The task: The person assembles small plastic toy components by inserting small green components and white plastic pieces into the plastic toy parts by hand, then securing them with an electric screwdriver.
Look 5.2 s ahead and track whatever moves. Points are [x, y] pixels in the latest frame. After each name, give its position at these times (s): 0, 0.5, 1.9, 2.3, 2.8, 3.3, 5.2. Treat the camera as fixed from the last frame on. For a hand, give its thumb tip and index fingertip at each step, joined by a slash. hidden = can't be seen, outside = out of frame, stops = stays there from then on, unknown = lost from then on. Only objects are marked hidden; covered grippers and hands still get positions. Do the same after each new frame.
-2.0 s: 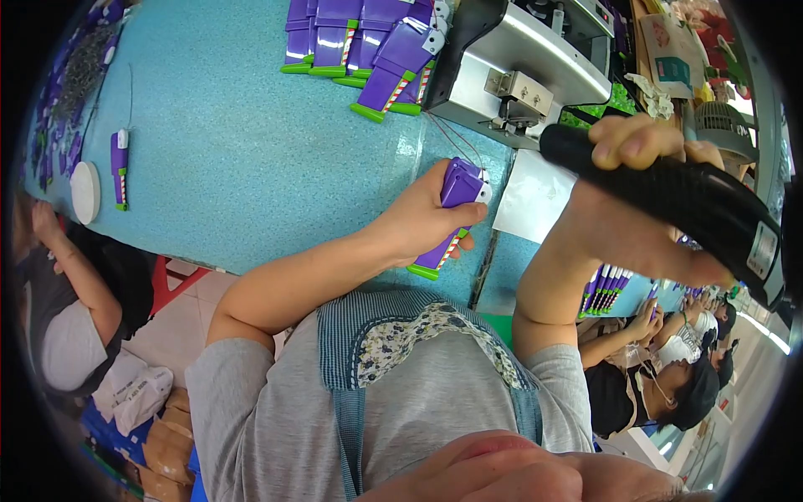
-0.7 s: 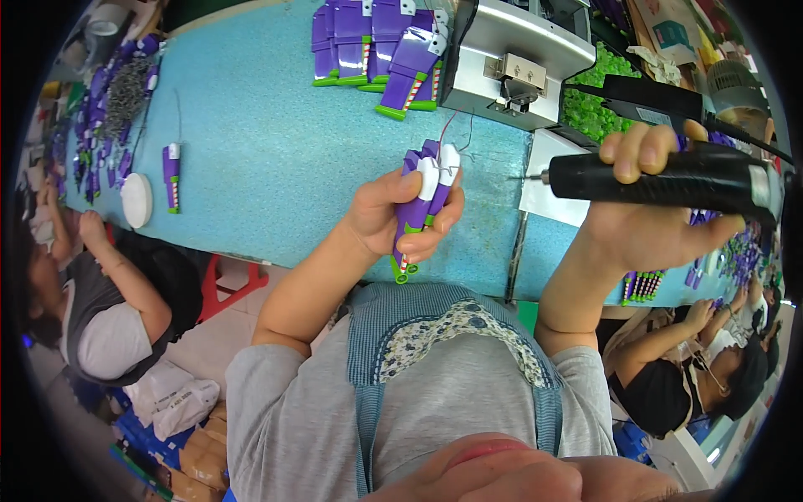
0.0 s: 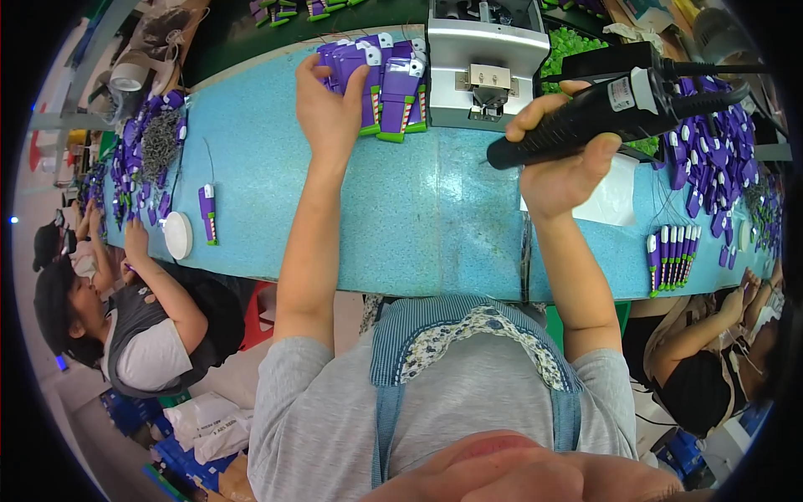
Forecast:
black electric screwdriver: [587, 119] [594, 90] [526, 10] [526, 10] [526, 10] [526, 10] hidden
purple toy wing with white tip: hidden [375, 103] [364, 107] [303, 123] [304, 121] [292, 147] [416, 147]
left hand: [362, 71]/[317, 59] [369, 126]/[332, 103] [369, 129]/[363, 131] [321, 140]/[322, 138] [322, 142]/[322, 137] [313, 175]/[315, 152] [433, 178]/[441, 182]
right hand: [615, 140]/[561, 84] [657, 123]/[573, 34] [574, 107]/[556, 107] [599, 84]/[613, 57] [594, 82]/[594, 64] [603, 67]/[606, 60] [495, 211]/[495, 196]

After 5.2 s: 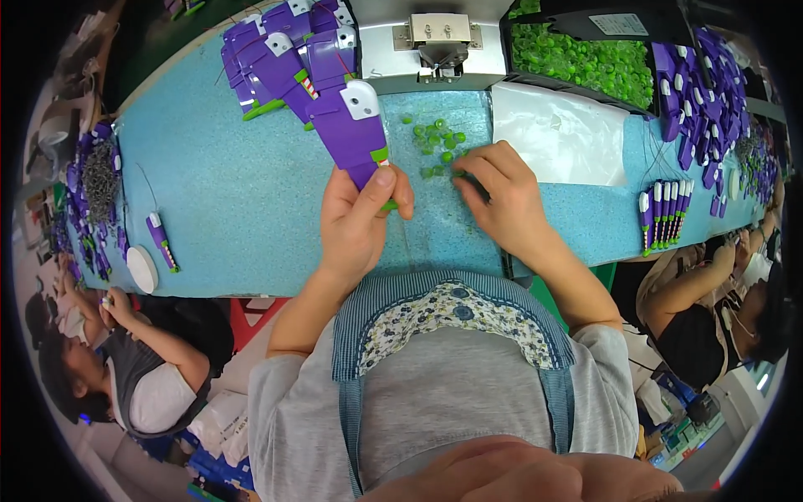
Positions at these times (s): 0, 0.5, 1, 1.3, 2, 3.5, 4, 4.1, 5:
purple toy wing with white tip: [353, 133] [410, 142] [416, 140] [428, 129] [426, 156] [283, 89] [367, 147] [364, 150] [342, 177]
purple toy wing with white tip: [330, 60] [330, 60] [330, 60] [330, 60] [330, 60] [333, 85] [424, 149] [419, 151] [414, 144]
small green plastic cap: [457, 172] [461, 199] [469, 203] [538, 159] [546, 173] hidden hidden hidden hidden
small green plastic cap: hidden hidden hidden hidden hidden hidden [463, 203] [461, 207] [553, 149]
left hand: [380, 169]/[390, 171] [447, 201]/[428, 159] [454, 199]/[443, 179] [448, 167]/[453, 153] [472, 200]/[466, 165] [350, 119]/[327, 112] [450, 202]/[443, 182] [450, 202]/[446, 182] [447, 196]/[446, 177]
right hand: [463, 186]/[461, 170] [471, 207]/[454, 181] [470, 213]/[477, 193] [539, 166]/[547, 151] [537, 185]/[543, 167] [485, 173]/[483, 161] [461, 213]/[470, 190] [460, 216]/[470, 190] [549, 161]/[556, 143]

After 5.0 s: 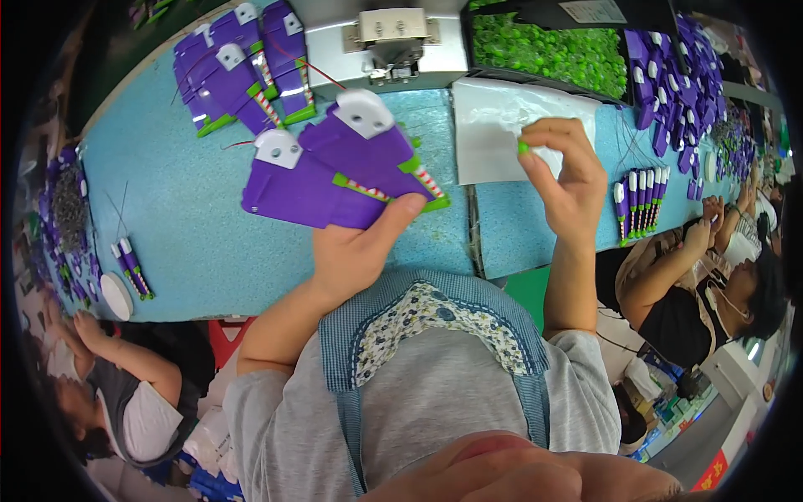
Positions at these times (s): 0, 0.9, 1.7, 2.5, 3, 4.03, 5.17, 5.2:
purple toy wing with white tip: [299, 191] [233, 181] [239, 164] [301, 153] [271, 172] [214, 182] [254, 170] [254, 170]
purple toy wing with white tip: [370, 153] [276, 190] [262, 164] [339, 157] [323, 172] [242, 180] [275, 181] [275, 180]
purple toy wing with white tip: [242, 90] [242, 90] [326, 149] [411, 155] [396, 138] [291, 150] [322, 158] [322, 161]
purple toy wing with white tip: [287, 60] [287, 60] [287, 60] [287, 60] [287, 60] [287, 60] [384, 132] [386, 135]
small green plastic cap: hidden hidden [446, 202] [463, 191] [533, 126] hidden hidden hidden
left hand: [410, 204]/[408, 183] [350, 203]/[345, 170] [367, 202]/[362, 163] [420, 201]/[416, 171] [403, 213]/[404, 173] [345, 203]/[343, 155] [406, 206]/[388, 160] [412, 205]/[396, 165]
right hand: [519, 160]/[526, 140] [431, 178]/[432, 167] [429, 226]/[434, 189] [460, 200]/[468, 177] [537, 137]/[542, 122] [443, 184]/[443, 168] [433, 212]/[442, 184] [429, 214]/[439, 186]

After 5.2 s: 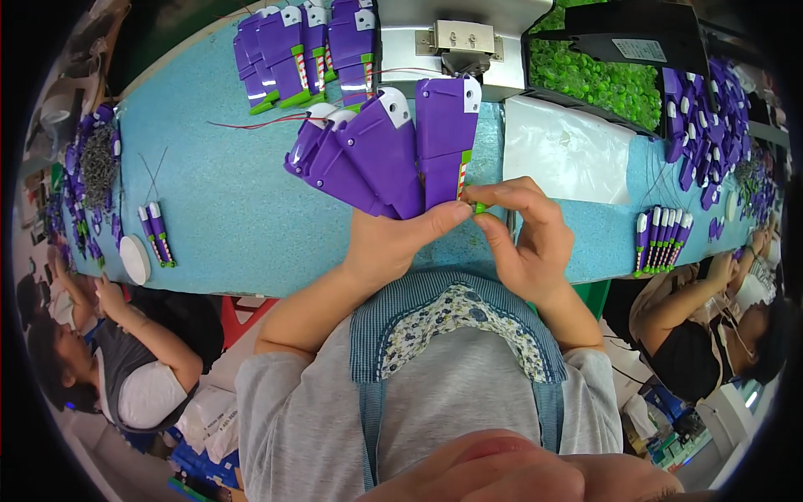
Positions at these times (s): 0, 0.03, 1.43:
purple toy wing with white tip: [314, 153] [314, 153] [304, 203]
purple toy wing with white tip: [341, 163] [341, 163] [337, 218]
purple toy wing with white tip: [386, 151] [386, 153] [390, 194]
small green plastic cap: [479, 207] [477, 209] [514, 205]
left hand: [455, 208]/[443, 163] [461, 207]/[449, 168] [469, 209]/[462, 187]
right hand: [479, 216]/[492, 190] [475, 217]/[490, 192] [511, 215]/[509, 198]

